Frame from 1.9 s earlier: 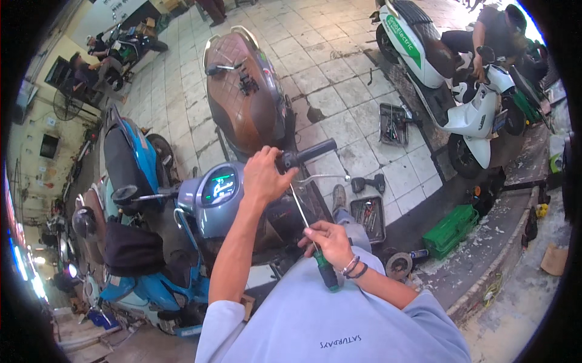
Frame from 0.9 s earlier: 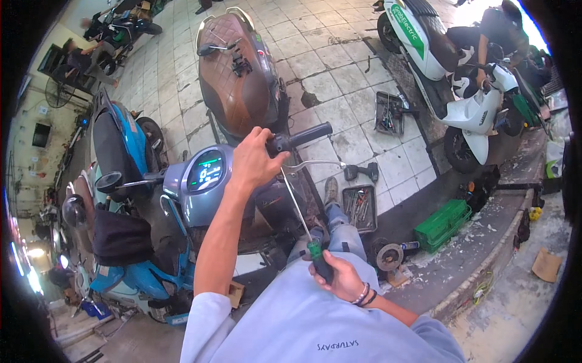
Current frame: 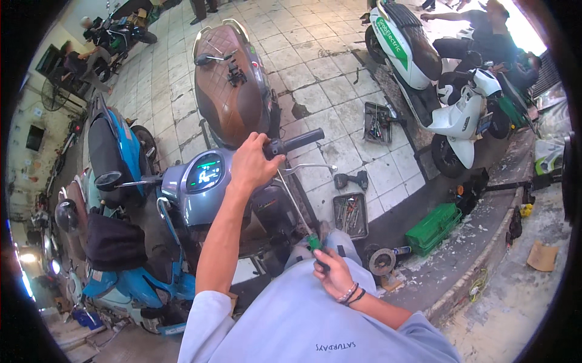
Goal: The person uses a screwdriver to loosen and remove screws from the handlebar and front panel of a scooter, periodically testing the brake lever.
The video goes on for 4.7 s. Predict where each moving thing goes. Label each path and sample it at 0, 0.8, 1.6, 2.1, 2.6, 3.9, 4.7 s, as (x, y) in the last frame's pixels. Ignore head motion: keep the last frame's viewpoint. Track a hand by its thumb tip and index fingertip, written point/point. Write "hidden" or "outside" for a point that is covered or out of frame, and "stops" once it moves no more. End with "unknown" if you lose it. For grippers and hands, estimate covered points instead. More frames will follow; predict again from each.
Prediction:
left hand: (282, 155)/(267, 140) (281, 153)/(265, 139) (286, 153)/(271, 139) (285, 153)/(271, 136) (283, 154)/(268, 136) (285, 163)/(278, 138) (280, 130)/(266, 141)
right hand: (324, 242)/(314, 250) (314, 246)/(320, 246) (312, 244)/(322, 239) (305, 247)/(319, 236) (304, 245)/(319, 229) (295, 244)/(301, 226) (303, 249)/(311, 231)

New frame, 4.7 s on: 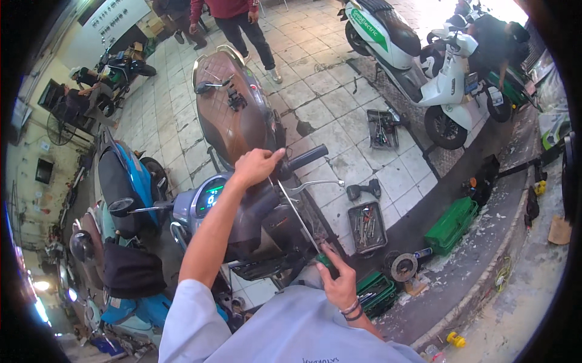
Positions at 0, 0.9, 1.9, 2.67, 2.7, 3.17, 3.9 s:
long green-handled screwdriver: (312, 239) (307, 245) (314, 253) (312, 240) (306, 245) (308, 245) (311, 245)
left hand: (282, 147)/(271, 160) (298, 160)/(283, 176) (286, 158)/(284, 170) (284, 162)/(280, 177) stops
right hand: (319, 262)/(324, 243) (324, 269)/(317, 259) (330, 271)/(326, 263) (326, 252)/(321, 244) (326, 253)/(319, 245) (325, 261)/(320, 252) (331, 257)/(324, 258)

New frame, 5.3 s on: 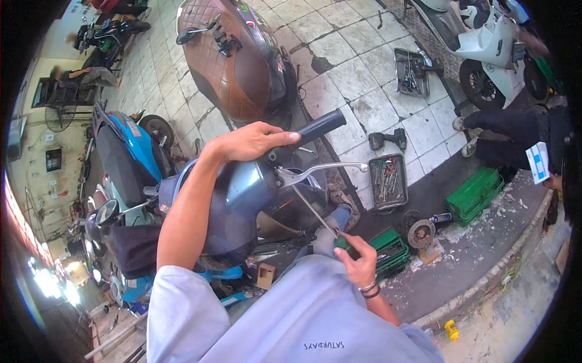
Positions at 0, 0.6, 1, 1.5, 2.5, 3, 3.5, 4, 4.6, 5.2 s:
right hand: (336, 250)/(339, 235) (342, 260)/(345, 238) (358, 240)/(347, 239) (353, 248)/(348, 242) (354, 243)/(348, 236) (349, 246)/(346, 240) (353, 248)/(349, 242) (350, 247)/(348, 240) (342, 250)/(337, 237) (340, 247)/(342, 242)

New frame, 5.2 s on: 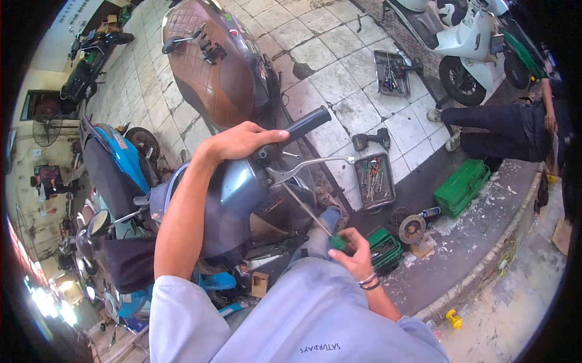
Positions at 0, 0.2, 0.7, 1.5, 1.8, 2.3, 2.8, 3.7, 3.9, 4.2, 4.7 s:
right hand: (334, 244)/(334, 239) (332, 242)/(339, 230) (331, 244)/(337, 232) (335, 240)/(343, 228) (335, 245)/(334, 242) (331, 250)/(340, 236) (331, 251)/(342, 235) (330, 254)/(331, 240) (330, 250)/(338, 235) (343, 242)/(329, 242) (334, 242)/(338, 231)

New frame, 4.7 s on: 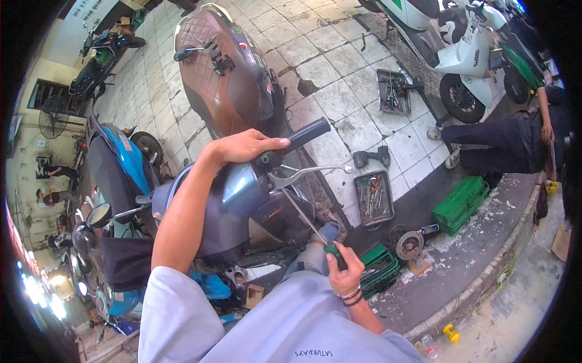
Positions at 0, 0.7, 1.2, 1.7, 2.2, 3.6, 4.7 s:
long green-handled screwdriver: (314, 228) (316, 225) (313, 228) (312, 226) (316, 227) (310, 245) (313, 234)
right hand: (330, 251)/(335, 241) (332, 249)/(342, 238) (330, 254)/(336, 242) (333, 252)/(327, 243) (332, 252)/(328, 242) (330, 261)/(321, 251) (330, 261)/(335, 241)

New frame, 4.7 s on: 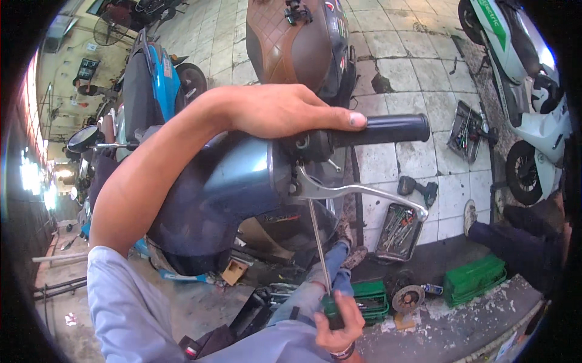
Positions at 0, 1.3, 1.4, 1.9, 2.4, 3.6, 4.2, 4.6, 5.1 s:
left hand: (365, 120)/(323, 132) (365, 118)/(322, 132) (367, 118)/(323, 129) (370, 119)/(324, 113) (359, 111)/(327, 118) (354, 115)/(325, 121) (356, 112)/(320, 126) (362, 108)/(320, 126) (355, 103)/(318, 126)
right hand: (325, 306)/(345, 286) (330, 301)/(346, 283) (333, 303)/(345, 284) (345, 304)/(333, 287) (331, 310)/(345, 278) (340, 308)/(348, 286) (350, 306)/(335, 288) (359, 288)/(335, 280) (345, 318)/(347, 299)

